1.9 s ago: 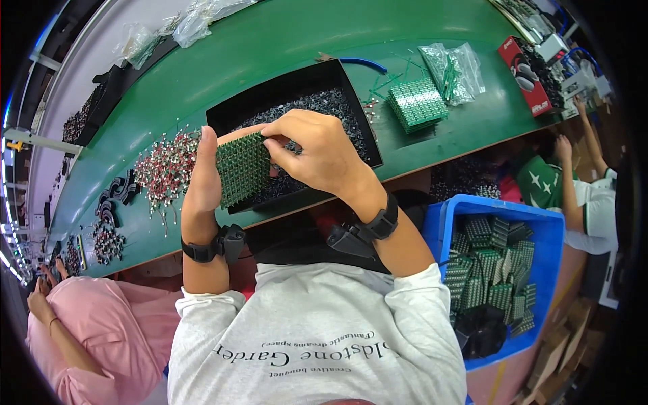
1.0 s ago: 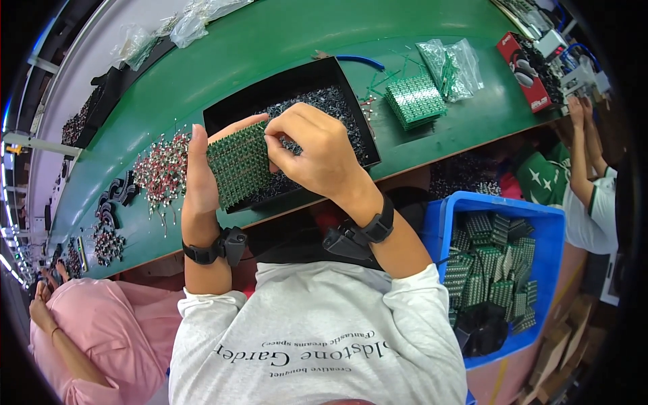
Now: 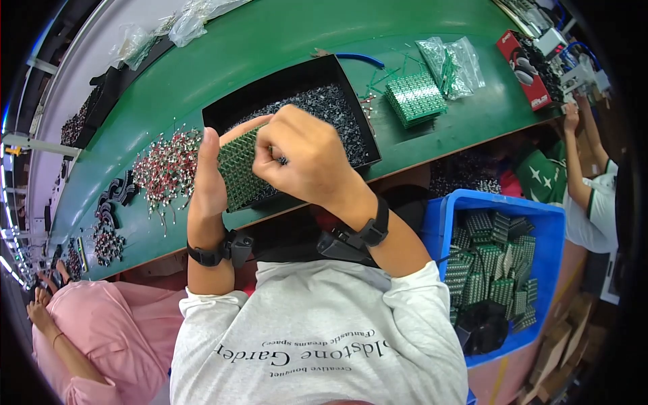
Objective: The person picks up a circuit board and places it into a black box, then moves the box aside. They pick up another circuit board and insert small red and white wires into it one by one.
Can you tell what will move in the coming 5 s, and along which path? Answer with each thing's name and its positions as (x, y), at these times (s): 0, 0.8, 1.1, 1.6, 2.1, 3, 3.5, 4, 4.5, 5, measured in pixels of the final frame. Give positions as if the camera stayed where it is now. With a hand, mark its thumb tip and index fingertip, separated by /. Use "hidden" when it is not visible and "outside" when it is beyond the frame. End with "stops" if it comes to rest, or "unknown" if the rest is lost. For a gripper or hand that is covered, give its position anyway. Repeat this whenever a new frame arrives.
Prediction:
green circuit board with white sockets: (244, 169) (257, 126) (247, 140) (411, 44) (427, 81) (419, 95) stops
black box of small dark parts: (293, 133) (293, 133) (293, 133) (293, 133) (293, 133) (295, 135) (294, 141) (320, 181) (527, 126) (512, 77)
left hand: (196, 122)/(263, 118) (184, 152)/(239, 112) (201, 132)/(248, 98) (184, 176)/(191, 132) (207, 171)/(193, 147) (236, 174)/(224, 139) (221, 174)/(209, 135) (200, 217)/(197, 170) (278, 279)/(294, 252) (277, 222)/(269, 213)
right hand: (269, 142)/(273, 140) (285, 122)/(278, 137) (285, 127)/(267, 140) (424, 62)/(429, 43) (433, 89)/(434, 89) (426, 110)/(449, 119) (351, 135)/(369, 130) (391, 204)/(385, 152) (560, 208)/(558, 173) (536, 108)/(525, 96)

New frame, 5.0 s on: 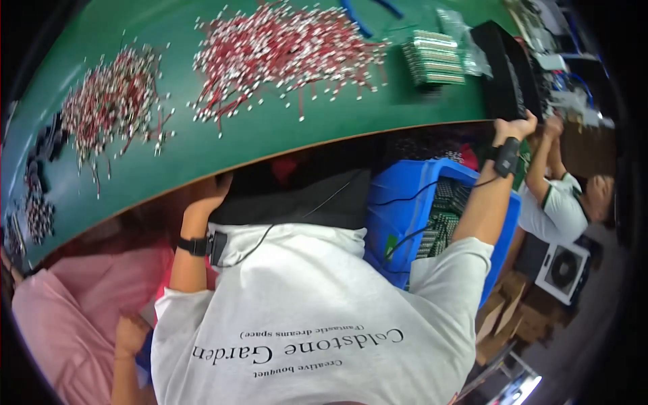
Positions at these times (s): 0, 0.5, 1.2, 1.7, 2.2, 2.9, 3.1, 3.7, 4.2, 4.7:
green circuit board with white sockets: (438, 57) (438, 57) (438, 57) (438, 57) (427, 51) (461, 59) (200, 149) (140, 170) (178, 111) (178, 121)
left hand: (230, 169)/(219, 159) (235, 174)/(228, 163) (230, 167)/(224, 148) (212, 167)/(207, 153) (216, 178)/(211, 163) (258, 239)/(262, 183) (251, 188)/(221, 153) (99, 202)/(129, 121) (188, 114)/(171, 76) (188, 118)/(176, 86)
right hand: (526, 107)/(516, 93) (523, 109)/(528, 103) (245, 140)/(242, 134) (244, 131)/(247, 132) (419, 65)/(458, 50) (443, 87)/(459, 61) (242, 168)/(221, 122) (229, 60)/(228, 35) (245, 36)/(251, 28) (271, 3)/(267, 3)

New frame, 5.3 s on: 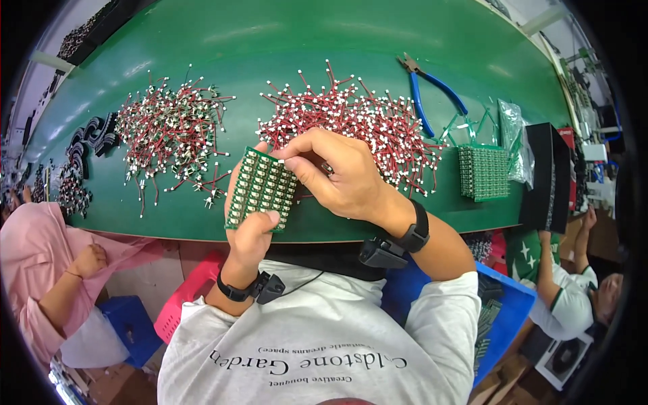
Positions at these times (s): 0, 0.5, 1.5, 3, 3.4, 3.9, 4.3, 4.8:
green circuit board with white sockets: (261, 190) (275, 201) (275, 206) (289, 207) (245, 217) (260, 213) (256, 216) (242, 210)
red wire with white connectors: (285, 161) (292, 168) (297, 176) (301, 182) (278, 172) hidden hidden hidden
left hand: (270, 214)/(262, 146) (286, 222)/(269, 158) (294, 220)/(261, 159) (293, 210)/(278, 162) (264, 226)/(219, 174) (269, 225)/(259, 168) (263, 226)/(253, 170) (242, 215)/(228, 159)
right hand: (292, 160)/(285, 152) (292, 168)/(292, 160) (302, 174)/(300, 171) (301, 169)/(301, 163) (316, 143)/(317, 123) (341, 74)/(345, 67) (330, 62)/(335, 61) (352, 66)/(345, 55)

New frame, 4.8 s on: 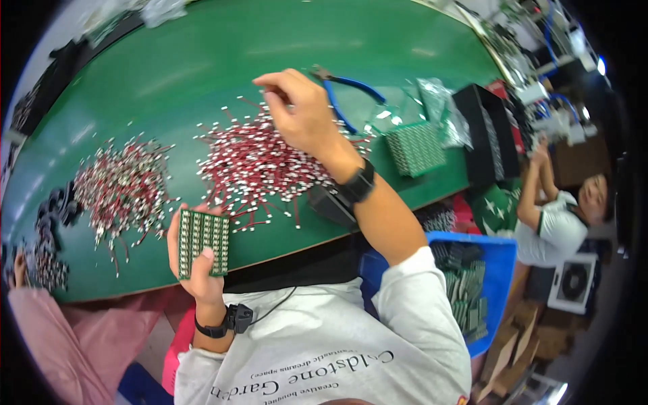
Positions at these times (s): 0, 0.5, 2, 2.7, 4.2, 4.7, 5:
green circuit board with white sockets: (204, 244) (176, 233) (191, 226) (184, 227) (218, 217) stops
red wire with white connectors: hidden hidden (192, 181) (176, 179) hidden hidden hidden
red wire with white connectors: hidden hidden hidden (257, 99) (218, 187) stops
left hand: (205, 248)/(182, 202) (184, 233)/(149, 198) (201, 228)/(168, 191) (193, 229)/(159, 192) (232, 223)/(195, 178) (232, 229)/(199, 180) (234, 230)/(203, 179)
right hand: (270, 92)/(261, 83) (265, 110)/(302, 38) (260, 112)/(280, 54) (266, 99)/(266, 95) (217, 191)/(216, 184) (219, 185)/(222, 181) (219, 184)/(223, 181)

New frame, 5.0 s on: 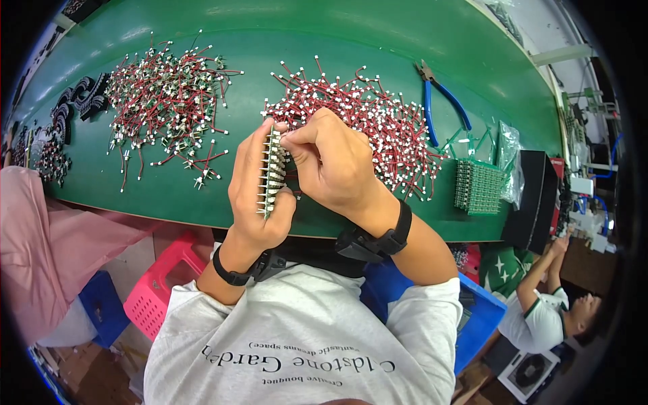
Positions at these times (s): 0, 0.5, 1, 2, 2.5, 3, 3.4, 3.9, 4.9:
green circuit board with white sockets: (273, 172) (201, 185) (198, 192) (255, 188) (260, 190) (261, 191) (264, 196) (225, 181) (227, 179)
red wire with white connectors: hidden (204, 135) (204, 139) (287, 141) (296, 145) (287, 148) (289, 157) (233, 130) (241, 128)
red wire with white connectors: (289, 141) (212, 142) (209, 153) (288, 154) (297, 160) (285, 172) (285, 180) (250, 137) (248, 140)
red wire with white connectors: hidden hidden (267, 196) (294, 164) (303, 169) (278, 160) (280, 166) (254, 146) (252, 148)
red wire with white connectors: hidden hidden hidden hidden hidden hidden hidden (287, 177) (270, 173)
left hand: (278, 192)/(267, 123) (211, 206)/(177, 135) (203, 211)/(180, 143) (259, 212)/(246, 135) (265, 213)/(256, 141) (264, 212)/(254, 143) (265, 217)/(263, 148) (224, 204)/(218, 133) (226, 199)/(221, 130)
right hand: (285, 136)/(294, 136) (336, 98)/(336, 86) (281, 198)/(272, 195) (283, 163)/(281, 153) (287, 166)/(287, 157) (284, 165)/(280, 156) (292, 172)/(281, 162) (313, 190)/(307, 176) (277, 170)/(270, 154)

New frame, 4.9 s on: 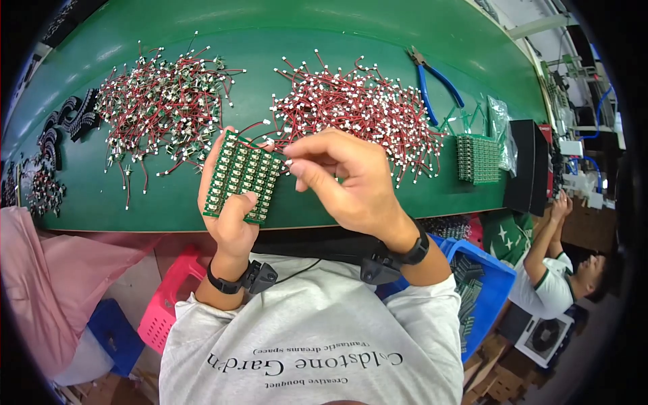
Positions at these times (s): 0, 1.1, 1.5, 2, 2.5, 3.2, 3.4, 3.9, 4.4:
green circuit board with white sockets: (243, 178) (256, 180) (259, 183) (218, 185) (236, 172) (257, 165) (263, 175) (267, 184) (273, 190)
red wire with white connectors: (252, 126) (292, 138) (289, 141) (234, 137) (252, 119) (268, 111) hidden hidden hidden
red wire with white connectors: (260, 137) (288, 161) (300, 164) (247, 134) (260, 126) (281, 140) (288, 144) (304, 156) (320, 173)
red wire with white connectors: (265, 145) (287, 143) (303, 150) (244, 152) (264, 137) (280, 142) (285, 144) (297, 148) (323, 152)
red wire with white connectors: (292, 165) (279, 155) (283, 157) (257, 152) (278, 146) hidden hidden hidden (313, 156)
red wire with white connectors: hidden hidden hidden (290, 178) (315, 142) (315, 170) (300, 166) stops
left hand: (246, 199)/(230, 130) (263, 203)/(251, 138) (258, 210)/(248, 144) (222, 205)/(198, 141) (241, 190)/(220, 126) (264, 180)/(243, 117) (269, 194)/(246, 125) (276, 211)/(252, 134) (279, 219)/(265, 138)
right hand: (299, 162)/(290, 147) (282, 160)/(284, 153) (288, 166)/(288, 157) (305, 177)/(303, 173) (332, 145)/(321, 134) (328, 166)/(321, 163) (310, 170)/(308, 165) stops

